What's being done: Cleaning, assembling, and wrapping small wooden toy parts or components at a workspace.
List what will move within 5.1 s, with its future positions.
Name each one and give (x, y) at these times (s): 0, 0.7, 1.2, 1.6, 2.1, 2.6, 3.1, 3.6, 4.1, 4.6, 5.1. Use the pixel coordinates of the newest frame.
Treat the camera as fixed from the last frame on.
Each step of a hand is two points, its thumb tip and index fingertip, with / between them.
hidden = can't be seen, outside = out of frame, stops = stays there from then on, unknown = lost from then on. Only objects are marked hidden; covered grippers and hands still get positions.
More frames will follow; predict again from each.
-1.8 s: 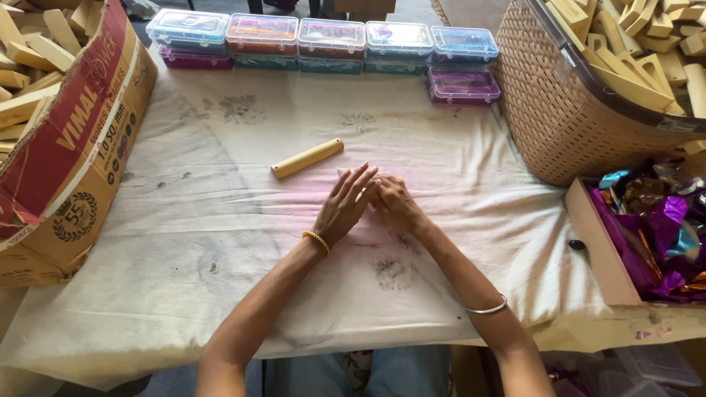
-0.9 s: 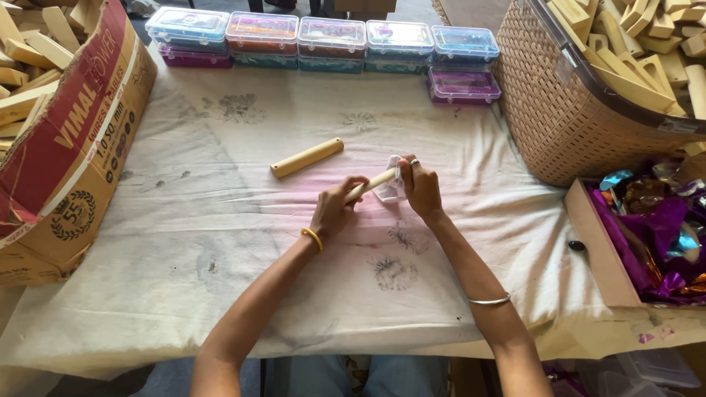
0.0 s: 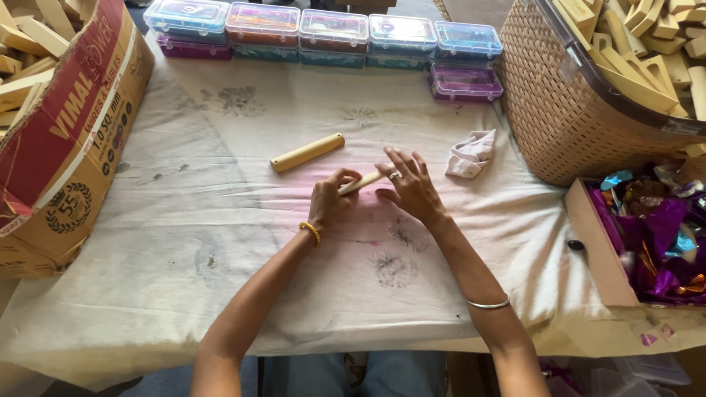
slotted wooden toy half: (308, 152) (310, 157) (366, 189) (361, 190) (364, 192) (368, 186) (373, 182) (372, 173) (375, 185) (379, 187) (380, 187)
slotted wooden toy half: (365, 181) (378, 174) (417, 128) (377, 171) (364, 184) (369, 178) (373, 174) (373, 183) (379, 178) (384, 180) (384, 180)
left hand: (356, 189)/(357, 176) (304, 169)/(295, 155) (347, 179)/(345, 175) (347, 203)/(343, 161) (347, 198)/(348, 176) (343, 191)/(342, 168) (338, 190)/(333, 162) (338, 185)/(331, 155) (348, 186)/(348, 166) (346, 187)/(345, 170) (346, 188)/(341, 168)
right hand: (376, 193)/(379, 164) (388, 189)/(403, 176) (421, 147)/(418, 157) (389, 185)/(390, 165) (380, 198)/(378, 175) (386, 191)/(385, 167) (386, 190)/(390, 163) (379, 192)/(389, 168) (391, 192)/(391, 169) (392, 193)/(395, 167) (389, 195)/(396, 166)

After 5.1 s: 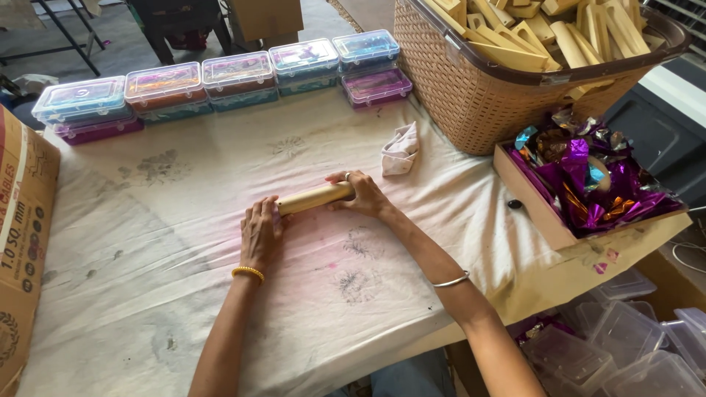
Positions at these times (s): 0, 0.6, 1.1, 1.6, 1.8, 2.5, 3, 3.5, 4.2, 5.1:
slotted wooden toy half: (316, 204) (312, 196) (308, 198) (309, 196) (310, 198) (325, 185) stops
slotted wooden toy half: (316, 197) (314, 205) (311, 206) (312, 205) (318, 211) (339, 201) stops
blue and silver foil sheet: hidden hidden hidden hidden hidden hidden hidden hidden (514, 127) (441, 134)
roll of tape: (596, 174) (596, 174) (596, 174) (596, 174) (596, 174) (596, 174) (589, 163) (578, 159) (598, 155) (593, 161)
left hand: (285, 215)/(274, 197) (295, 219)/(276, 197) (293, 218)/(279, 200) (294, 220)/(277, 198) (291, 221)/(276, 196) (316, 229)/(286, 186) (333, 224)/(332, 204) (572, 165)/(585, 153) (565, 131)/(563, 125) (493, 43)/(486, 40)
right hand: (328, 208)/(327, 180) (330, 215)/(325, 181) (325, 210)/(320, 187) (325, 212)/(323, 181) (329, 216)/(326, 182) (426, 159)/(425, 156) (594, 164)/(599, 156) (566, 171)/(586, 146) (572, 165)/(602, 143) (582, 181)/(593, 149)

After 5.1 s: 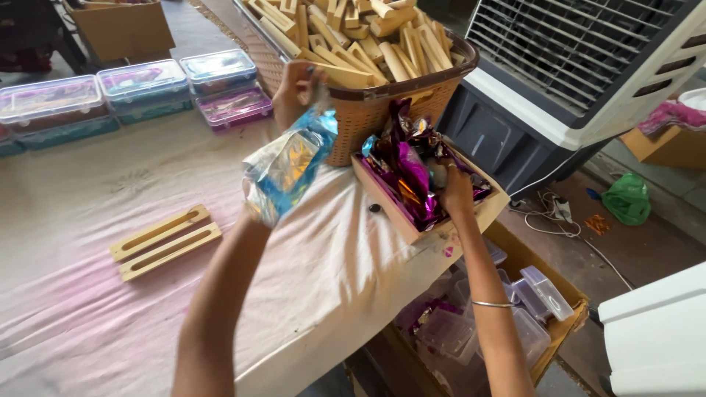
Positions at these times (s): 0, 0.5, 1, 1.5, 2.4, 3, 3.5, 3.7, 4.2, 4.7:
blue and silver foil sheet: (289, 163) (154, 298) (181, 269) (163, 264) (153, 242) (150, 267) (135, 234) (133, 258) (145, 264) (166, 254)
roll of tape: (438, 174) (428, 185) (414, 200) (394, 222) stops
left hand: (321, 70)/(315, 66) (156, 249)/(151, 243) (90, 241)/(100, 239) (65, 238)/(81, 229) (103, 250)/(100, 228) (163, 255)/(108, 226) (99, 246)/(53, 237) (85, 259)/(28, 249) (126, 265)/(129, 245) (134, 259)/(133, 234)
right hand: (437, 190)/(440, 161) (388, 167)/(392, 160) (117, 255)/(147, 212) (134, 252)/(146, 232) (166, 193)/(184, 190) (152, 211)/(159, 193) (148, 205)/(168, 177) (152, 213)/(163, 184) (153, 208)/(159, 193) (193, 181)/(205, 170)

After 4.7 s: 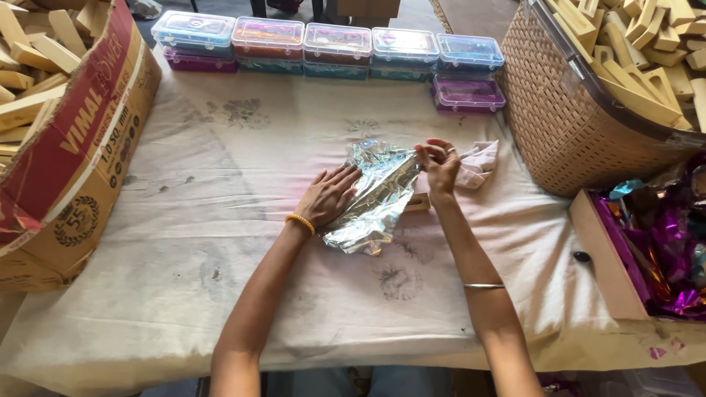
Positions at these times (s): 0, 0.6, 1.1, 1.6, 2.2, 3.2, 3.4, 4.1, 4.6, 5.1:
slotted wooden toy half: hidden (393, 183) (386, 188) (389, 191) (390, 191) (378, 211) (378, 211) (383, 180) (383, 180) (377, 172)
slotted wooden toy half: (415, 204) (415, 204) (415, 204) (415, 204) (415, 204) (373, 228) (373, 227) (386, 195) (387, 192) (380, 185)
blue and silver foil sheet: (373, 196) (340, 175) (317, 164) (299, 171) (304, 165) (297, 169) (303, 166) (376, 206) (384, 223) (385, 226)
left hand: (355, 190)/(359, 170) (334, 180)/(306, 154) (306, 168)/(274, 148) (295, 166)/(264, 151) (296, 166)/(263, 148) (296, 166)/(262, 148) (299, 166)/(267, 148) (371, 210)/(350, 185) (382, 230)/(355, 187) (381, 236)/(355, 188)
right hand: (420, 145)/(430, 140) (399, 200)/(406, 184) (397, 196)/(399, 184) (411, 202)/(417, 189) (406, 208)/(407, 192) (397, 242)/(398, 217) (398, 238)/(398, 216) (412, 184)/(414, 166) (402, 195)/(405, 172) (392, 188)/(394, 166)

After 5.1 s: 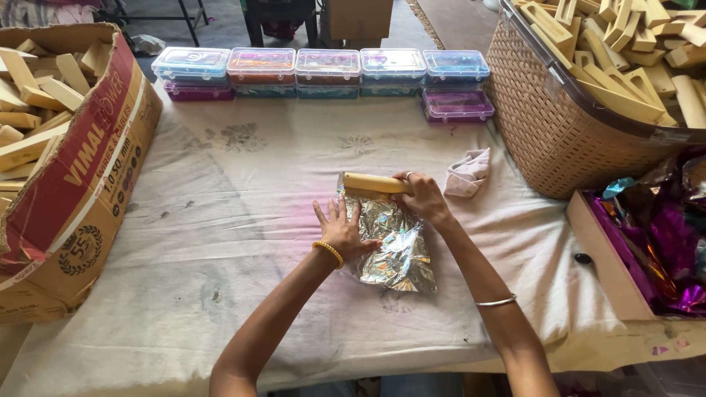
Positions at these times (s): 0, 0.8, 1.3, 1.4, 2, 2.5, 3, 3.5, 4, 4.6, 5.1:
slotted wooden toy half: (376, 182) (374, 189) (374, 198) (374, 197) hidden hidden hidden hidden hidden hidden hidden
blue and silver foil sheet: (386, 234) (380, 231) (385, 232) (385, 226) (382, 227) (382, 229) (378, 205) (376, 207) (374, 205) (382, 224) (384, 225)
left hand: (383, 243)/(355, 199) (358, 201)/(346, 174) (353, 201)/(351, 185) (352, 202)/(349, 187) (351, 202)/(349, 189) (353, 199)/(348, 196) (345, 200)/(350, 177) (343, 201)/(354, 187) (340, 202)/(346, 178) (373, 228)/(378, 221) (384, 224)/(369, 207)
right hand: (391, 196)/(392, 176) (389, 198)/(395, 180) (388, 208)/(393, 189) (388, 208)/(394, 190) (388, 195)/(394, 190) (383, 210)/(393, 188) (388, 204)/(391, 190) (384, 203)/(391, 189) (383, 201)/(389, 190) (385, 206)/(389, 198) (383, 202)/(395, 199)

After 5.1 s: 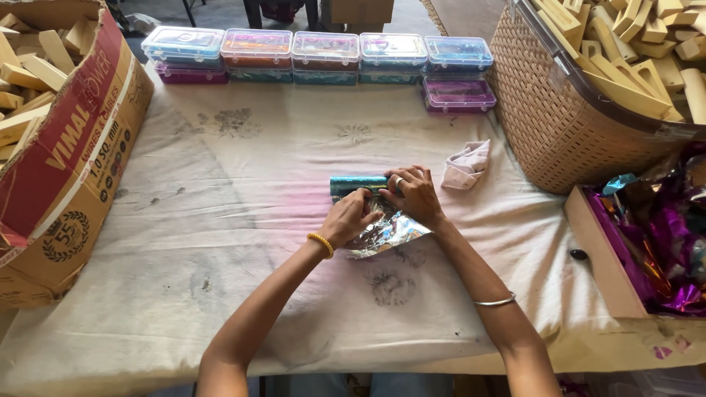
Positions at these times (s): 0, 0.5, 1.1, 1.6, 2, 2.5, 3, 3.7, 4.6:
blue and silver foil sheet: (382, 216) (377, 214) (371, 211) (370, 205) (373, 204) (377, 213) (375, 206) (376, 197) (380, 191)
left hand: (382, 215)/(367, 197) (382, 212)/(366, 187) (355, 191)/(350, 175) (362, 188)/(351, 171) (362, 196)/(354, 173) (366, 199)/(359, 173) (367, 197)/(359, 169) (366, 201)/(360, 172) (362, 204)/(360, 169)
right hand: (381, 192)/(393, 190) (381, 195)/(386, 180) (380, 195)/(386, 183) (379, 199)/(384, 181) (377, 196)/(387, 174) (378, 195)/(387, 180) stops

